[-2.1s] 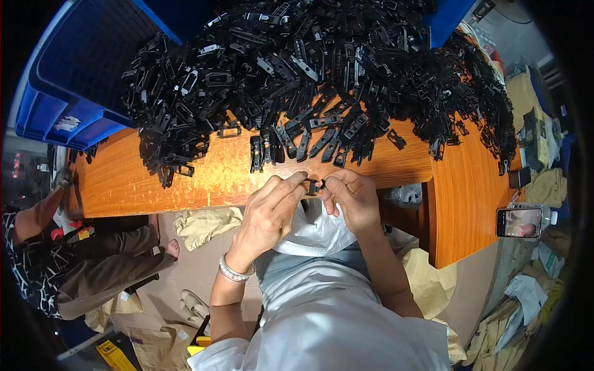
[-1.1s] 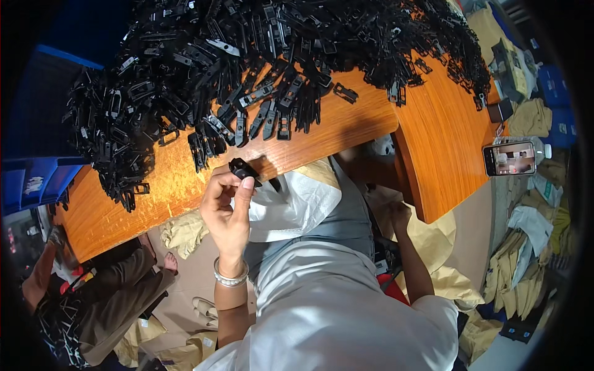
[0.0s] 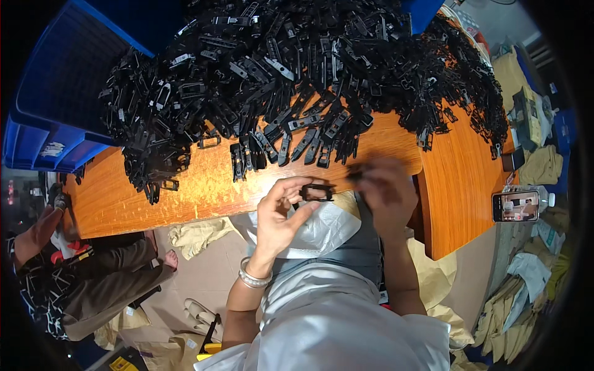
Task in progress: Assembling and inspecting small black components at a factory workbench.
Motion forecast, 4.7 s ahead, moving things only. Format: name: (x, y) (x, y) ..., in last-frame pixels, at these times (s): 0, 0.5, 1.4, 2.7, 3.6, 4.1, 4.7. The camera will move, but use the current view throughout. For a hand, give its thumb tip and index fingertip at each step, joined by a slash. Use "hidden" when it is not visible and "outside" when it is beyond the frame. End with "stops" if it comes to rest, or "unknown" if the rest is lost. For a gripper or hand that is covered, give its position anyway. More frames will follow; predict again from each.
black rectangular clip frame: (316, 193) (320, 198) (329, 170) (338, 175) (328, 183) (325, 178) (312, 190)
small black spring clip: (356, 173) (324, 196) hidden hidden hidden hidden hidden
long black clip lever: hidden hidden (315, 154) (338, 172) (328, 180) (324, 179) (312, 193)
long black clip lever: hidden hidden hidden hidden (288, 48) (320, 158) (312, 184)
left hand: (315, 204)/(307, 179) (313, 207)/(313, 185) (296, 154)/(301, 156) (293, 69)/(291, 67) (291, 63)/(281, 65) (308, 160)/(317, 154) (312, 201)/(319, 173)
right hand: (362, 183)/(364, 167) (332, 211)/(328, 203) (345, 178)/(340, 167) (356, 179)/(352, 171) (344, 187)/(339, 178) (343, 183)/(342, 169) (333, 189)/(328, 169)

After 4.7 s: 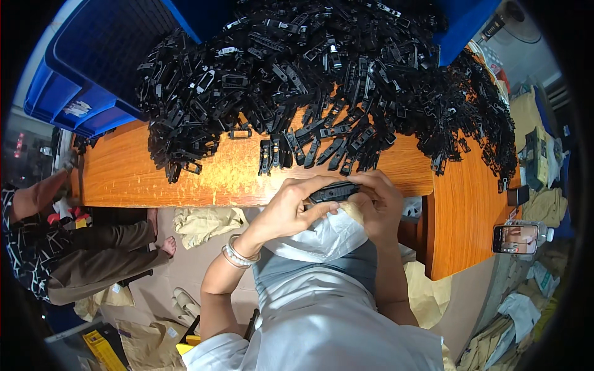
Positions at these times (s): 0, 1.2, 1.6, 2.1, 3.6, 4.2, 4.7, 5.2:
black rectangular clip frame: (239, 134) (286, 180) (342, 197) (354, 196) (386, 183) (367, 185) (355, 187) (375, 182)
bunch of black spring clips: hidden (435, 147) (415, 146) (411, 150) stops
small black spring clip: hidden hidden (416, 172) (411, 180) (387, 184) hidden hidden hidden
long black clip lever: hidden hidden hidden hidden (344, 152) (361, 183) (353, 185) (374, 181)
left hand: (332, 203)/(343, 178) (283, 183)/(281, 163) (336, 209)/(339, 190) (354, 209)/(356, 188) (342, 160)/(336, 146) (344, 190)/(348, 171) (364, 194)/(364, 190) (364, 115)/(362, 119)
right hand: (353, 195)/(351, 175) (439, 162)/(446, 155) (411, 171)/(421, 160) (413, 190)/(417, 186) (397, 190)/(394, 183) (382, 189)/(379, 186) (369, 200)/(372, 191) (387, 192)/(383, 184)

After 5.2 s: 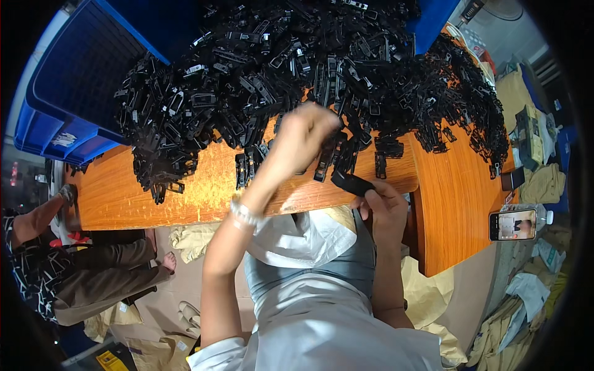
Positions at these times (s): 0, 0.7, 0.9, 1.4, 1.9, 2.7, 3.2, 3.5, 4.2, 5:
black rectangular clip frame: (353, 185) (348, 191) (337, 193) (318, 208) (310, 212) hidden hidden hidden hidden hidden
long black clip lever: (352, 184) (348, 190) (337, 193) (318, 211) (310, 216) hidden hidden hidden hidden hidden
long black clip lever: hidden (311, 116) (331, 176) (318, 197) (310, 207) hidden hidden hidden hidden hidden
black rectangular clip frame: hidden hidden hidden hidden hidden (216, 155) (205, 181) (237, 183) hidden hidden
small black spring clip: (381, 166) (381, 166) (381, 166) (381, 166) (381, 166) (381, 166) (373, 166) (372, 172) (365, 171) (368, 163)
left hand: (334, 118)/(333, 122) (304, 121)/(306, 109) (321, 181)/(329, 170) (315, 220)/(317, 192) (310, 227)/(311, 205) (223, 166)/(223, 160) (214, 179)/(200, 170) (241, 191)/(230, 170) (356, 214)/(362, 194) (359, 200)/(365, 184)
right hand: (367, 193)/(362, 185) (362, 197)/(359, 187) (353, 200)/(353, 189) (337, 215)/(334, 189) (328, 219)/(323, 200) (358, 201)/(354, 197) (379, 178)/(385, 167) (377, 182)/(382, 170) (372, 180)/(375, 173) (375, 171)/(376, 169)

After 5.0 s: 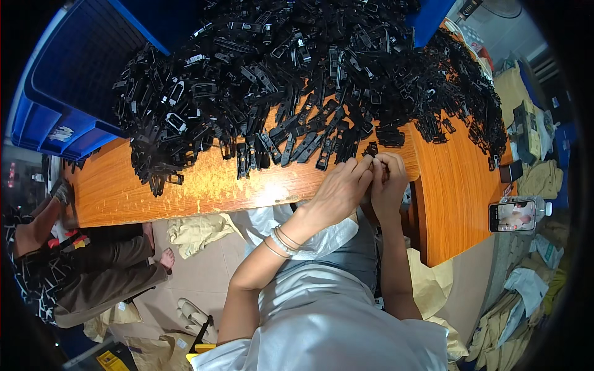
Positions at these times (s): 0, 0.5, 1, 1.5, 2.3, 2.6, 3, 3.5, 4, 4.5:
black rectangular clip frame: hidden hidden hidden (353, 176) (372, 186) (362, 181) (357, 177) (328, 182) (325, 180) (342, 183)
small black spring clip: (370, 152) (370, 153) (368, 153) (376, 159) (372, 186) (361, 180) (356, 177) hidden hidden hidden
long black clip lever: hidden hidden hidden hidden hidden hidden (308, 149) (325, 177) (324, 176) (342, 181)
long black clip lever: (325, 155) (325, 155) (325, 155) (325, 155) (325, 155) (325, 155) (320, 156) (314, 161) stops
left hand: (362, 189)/(368, 173) (361, 187)/(364, 170) (357, 183)/(360, 171) (356, 186)/(358, 163) (318, 166)/(315, 164) (305, 162)/(297, 160) (316, 170)/(310, 171) (311, 176)/(318, 188) (333, 180)/(332, 190) (319, 96)/(317, 92)
right hand: (377, 160)/(378, 159) (377, 160)/(376, 158) (373, 160)/(373, 158) (380, 171)/(382, 166) (374, 197)/(376, 187) (370, 190)/(371, 181) (362, 189)/(365, 180) (341, 188)/(343, 182) (343, 184)/(341, 174) (359, 186)/(353, 178)

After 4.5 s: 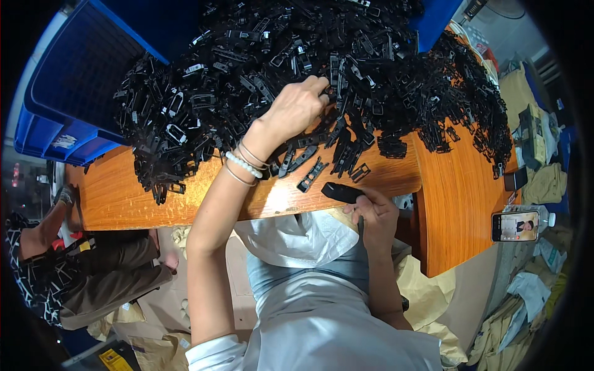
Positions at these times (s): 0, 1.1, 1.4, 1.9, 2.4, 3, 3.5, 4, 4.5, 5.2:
black rectangular clip frame: (343, 194) (328, 193) (317, 206) (304, 215) hidden hidden hidden hidden hidden hidden
small black spring clip: (359, 173) (359, 173) (359, 173) (359, 173) (359, 174) (325, 204) (318, 208) (336, 198) hidden hidden
long black clip lever: (343, 192) (328, 193) (317, 208) (305, 218) hidden hidden hidden hidden hidden hidden
long black clip lever: hidden (315, 178) (319, 193) (302, 210) hidden hidden hidden hidden hidden hidden
black rectangular clip frame: hidden hidden hidden hidden (206, 162) (320, 205) (316, 207) (336, 197) (323, 202) (356, 190)
long black clip lever: (312, 174) (312, 174) (312, 174) (312, 174) (312, 174) (312, 174) (312, 174) (323, 178) (321, 200) (356, 188)
left hand: (319, 105)/(318, 101) (322, 199)/(320, 175) (310, 216)/(312, 187) (290, 211)/(291, 192) (217, 164)/(213, 163) (318, 219)/(320, 196) (313, 211)/(313, 194) (310, 190)/(308, 190) (329, 203)/(327, 207) (313, 95)/(311, 93)
right hand: (359, 197)/(353, 188) (338, 203)/(345, 187) (331, 211)/(332, 186) (324, 217)/(319, 204) (365, 188)/(363, 181) (334, 215)/(331, 205) (331, 220)/(324, 206) (346, 204)/(348, 196) (338, 205)/(341, 195) (370, 195)/(367, 188)

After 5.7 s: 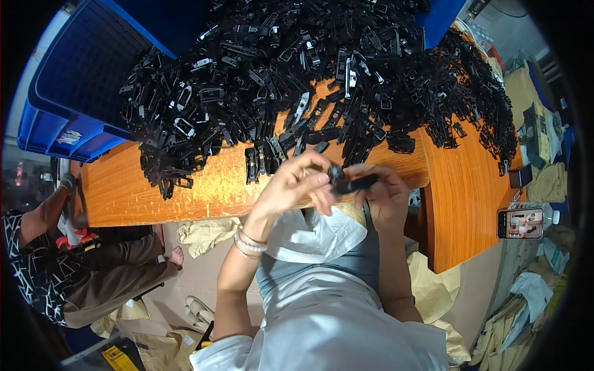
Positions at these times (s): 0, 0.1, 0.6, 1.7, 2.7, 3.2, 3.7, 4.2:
black rectangular clip frame: (356, 185) (336, 194) (336, 195) (327, 202) (329, 198) (326, 201) (306, 221) hidden
long black clip lever: (356, 184) (338, 194) (335, 195) (327, 204) (329, 200) (327, 203) (306, 221) hidden
long black clip lever: (335, 173) (315, 193) (327, 183) (327, 187) (327, 184) (324, 196) (306, 221) hidden
left hand: (324, 171)/(328, 167) (322, 177)/(331, 175) (331, 203)/(327, 177) (326, 215)/(319, 184) (326, 209)/(321, 179) (325, 215)/(327, 190) (238, 147)/(240, 134) (241, 143)/(244, 124)
right hand: (371, 182)/(364, 172) (354, 192)/(349, 181) (348, 201)/(350, 186) (340, 210)/(334, 175) (342, 200)/(340, 185) (338, 203)/(333, 183) (333, 210)/(325, 205) (338, 214)/(332, 210)

